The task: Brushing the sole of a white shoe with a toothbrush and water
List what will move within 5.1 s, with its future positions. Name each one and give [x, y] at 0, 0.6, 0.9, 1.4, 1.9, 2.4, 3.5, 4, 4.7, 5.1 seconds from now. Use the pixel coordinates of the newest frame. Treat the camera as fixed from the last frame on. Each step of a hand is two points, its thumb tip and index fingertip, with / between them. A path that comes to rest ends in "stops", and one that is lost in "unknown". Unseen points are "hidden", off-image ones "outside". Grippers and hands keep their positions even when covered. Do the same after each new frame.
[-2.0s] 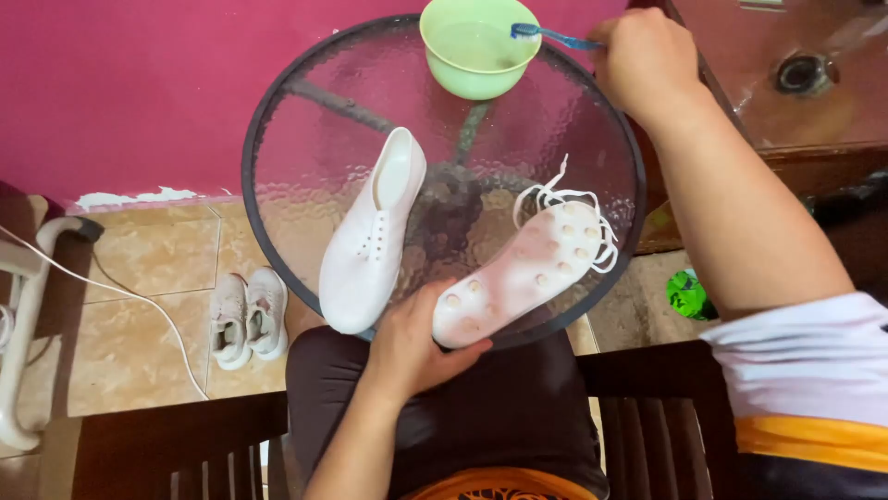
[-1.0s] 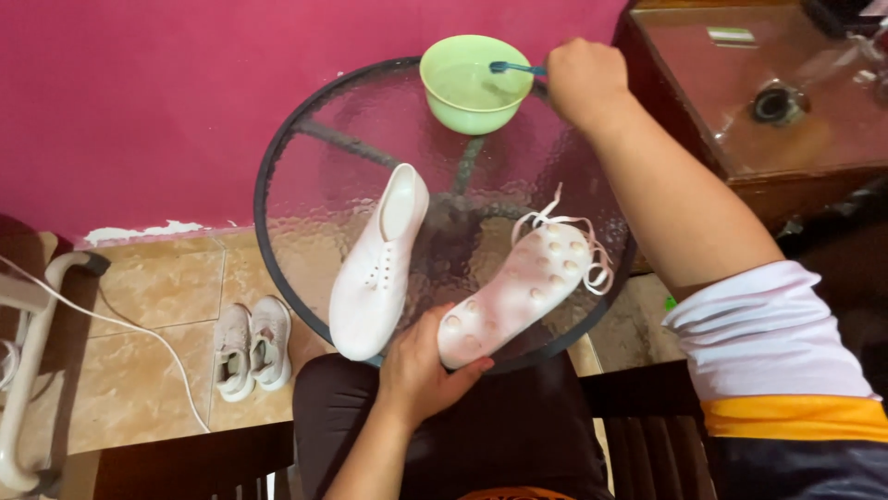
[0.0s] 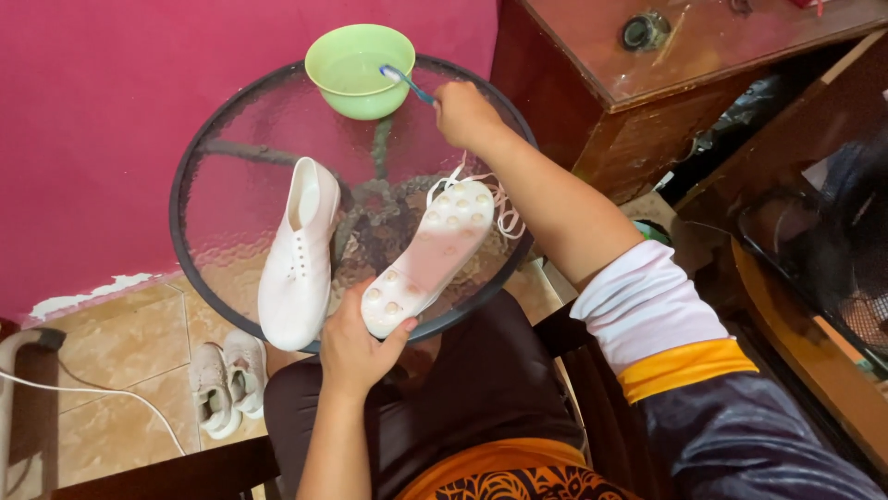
blue toothbrush: [418, 90] [451, 217] [440, 253] [448, 240] [446, 243] [446, 250] [445, 241] [442, 264] [449, 236] [443, 258]
left hand: [411, 320]/[372, 282] [416, 329]/[374, 280] [420, 329]/[379, 276] stops
right hand: [441, 102]/[444, 120] [480, 224]/[468, 212] [468, 249]/[463, 240] [471, 234]/[475, 232] [468, 237]/[477, 237] [472, 245]/[475, 239] [477, 235]/[478, 231] [467, 258]/[473, 250] [478, 229]/[477, 230] [472, 254]/[470, 251]

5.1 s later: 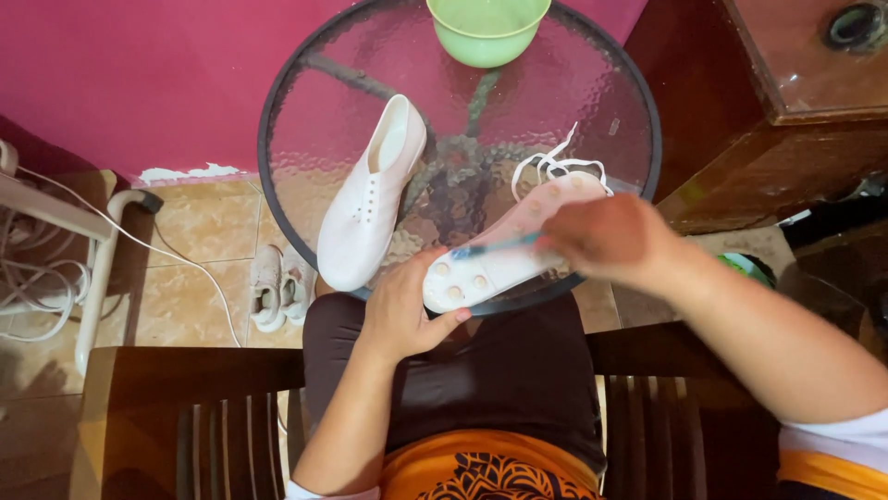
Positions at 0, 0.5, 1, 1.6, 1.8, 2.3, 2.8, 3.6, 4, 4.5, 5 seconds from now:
blue toothbrush: [516, 242] [519, 255] [531, 218] [523, 235] [537, 204] [532, 214] [519, 241] [518, 253] [535, 219] [531, 217] [520, 241]
right hand: [549, 248]/[548, 243] [550, 253]/[547, 251] [564, 226]/[562, 222] [555, 237]/[555, 233] [566, 211]/[576, 205] [554, 223]/[571, 221] [545, 243]/[560, 243] [547, 251]/[554, 249] [558, 226]/[577, 222] [554, 224]/[570, 219] [548, 243]/[555, 237]

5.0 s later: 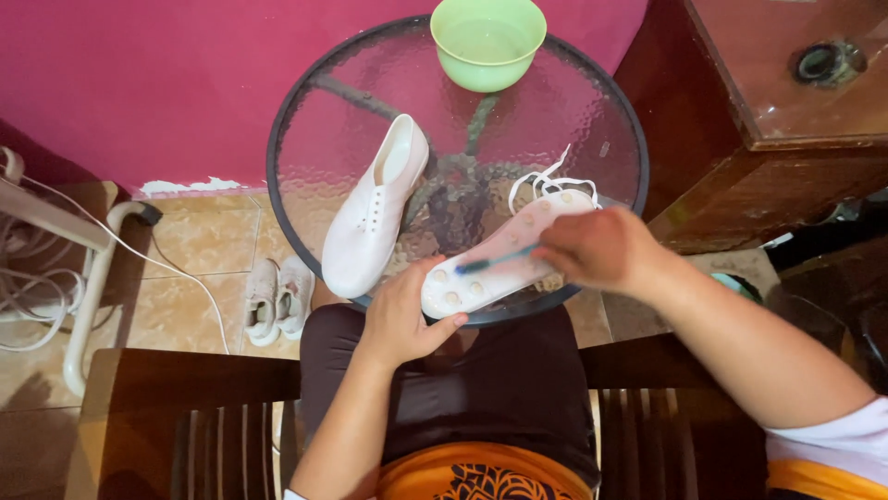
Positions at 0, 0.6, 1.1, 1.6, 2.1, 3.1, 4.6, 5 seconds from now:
blue toothbrush: [516, 253] [531, 224] [515, 254] [507, 269] [509, 248] [526, 227] [512, 247] [507, 253]
right hand: [543, 254]/[549, 249] [549, 232]/[564, 228] [540, 253]/[550, 256] [534, 268]/[548, 263] [539, 250]/[549, 246] [554, 228]/[564, 224] [546, 247]/[549, 247] [538, 253]/[547, 249]

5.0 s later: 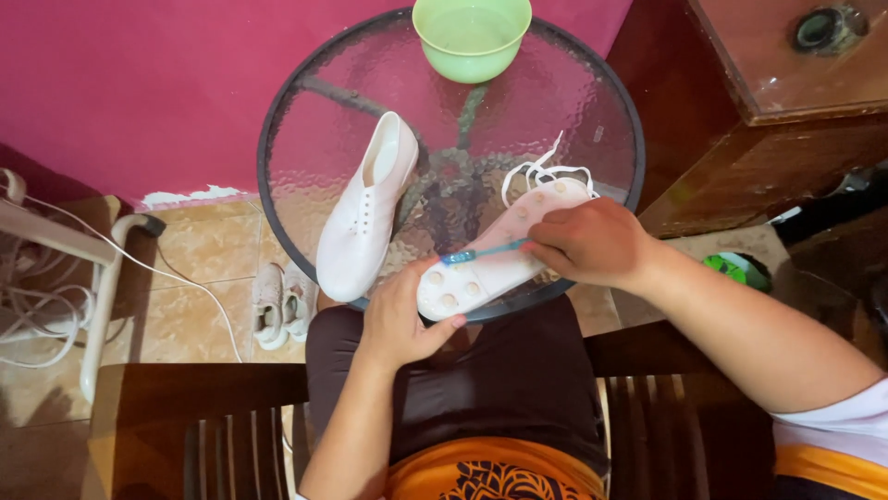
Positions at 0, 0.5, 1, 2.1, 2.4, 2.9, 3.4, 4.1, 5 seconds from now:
blue toothbrush: [502, 249] [521, 242] [504, 246] [503, 253] [505, 250] [510, 246] [502, 242] [504, 242] [520, 237]
right hand: [533, 247]/[543, 242] [549, 239]/[564, 233] [535, 245]/[545, 240] [528, 250]/[540, 245] [537, 246]/[544, 241] [538, 241]/[547, 233] [538, 244]/[548, 236] [535, 243]/[548, 234] [545, 237]/[556, 231]

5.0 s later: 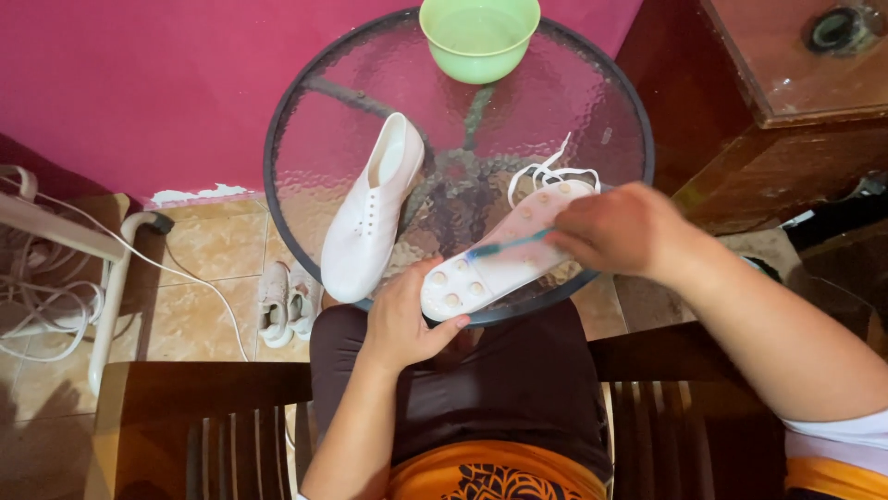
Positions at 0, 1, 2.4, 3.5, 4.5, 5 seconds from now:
blue toothbrush: [526, 239] [507, 241] [520, 230] [510, 250] [495, 260] [479, 262]
white shoe with studded sole: [508, 253] [506, 253] [507, 251] [507, 251] [504, 236] [484, 225]
right hand: [551, 240]/[563, 234] [541, 241]/[550, 234] [554, 233]/[561, 225] [540, 246]/[551, 243] [540, 262]/[516, 252] [530, 265]/[492, 259]

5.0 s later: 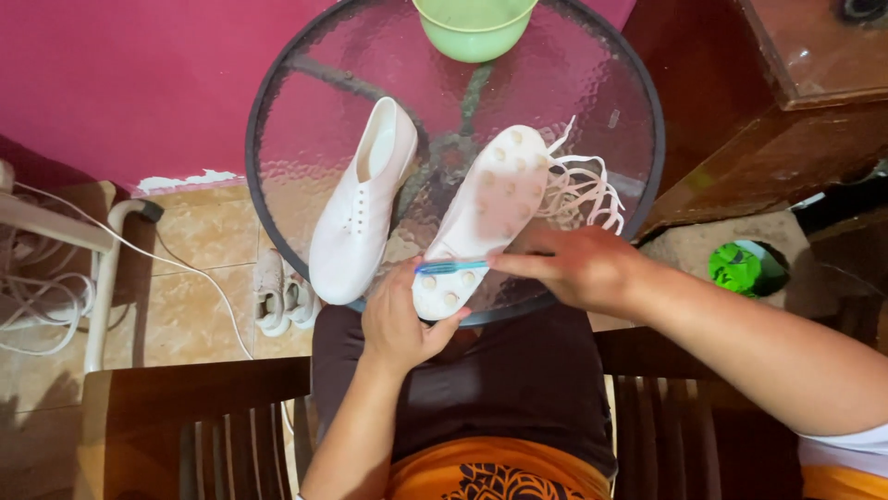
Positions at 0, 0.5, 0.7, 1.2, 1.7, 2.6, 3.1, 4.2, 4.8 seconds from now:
blue toothbrush: [479, 264] [493, 243] [492, 226] [471, 255] [489, 262] [508, 246] [494, 236] [494, 259] [502, 225]
right hand: [533, 266]/[493, 261] [549, 249]/[510, 241] [551, 246]/[513, 233] [522, 260]/[483, 255] [542, 269]/[499, 263] [574, 249]/[528, 249] [554, 251]/[516, 243] [556, 266]/[524, 264] [556, 241]/[524, 239]

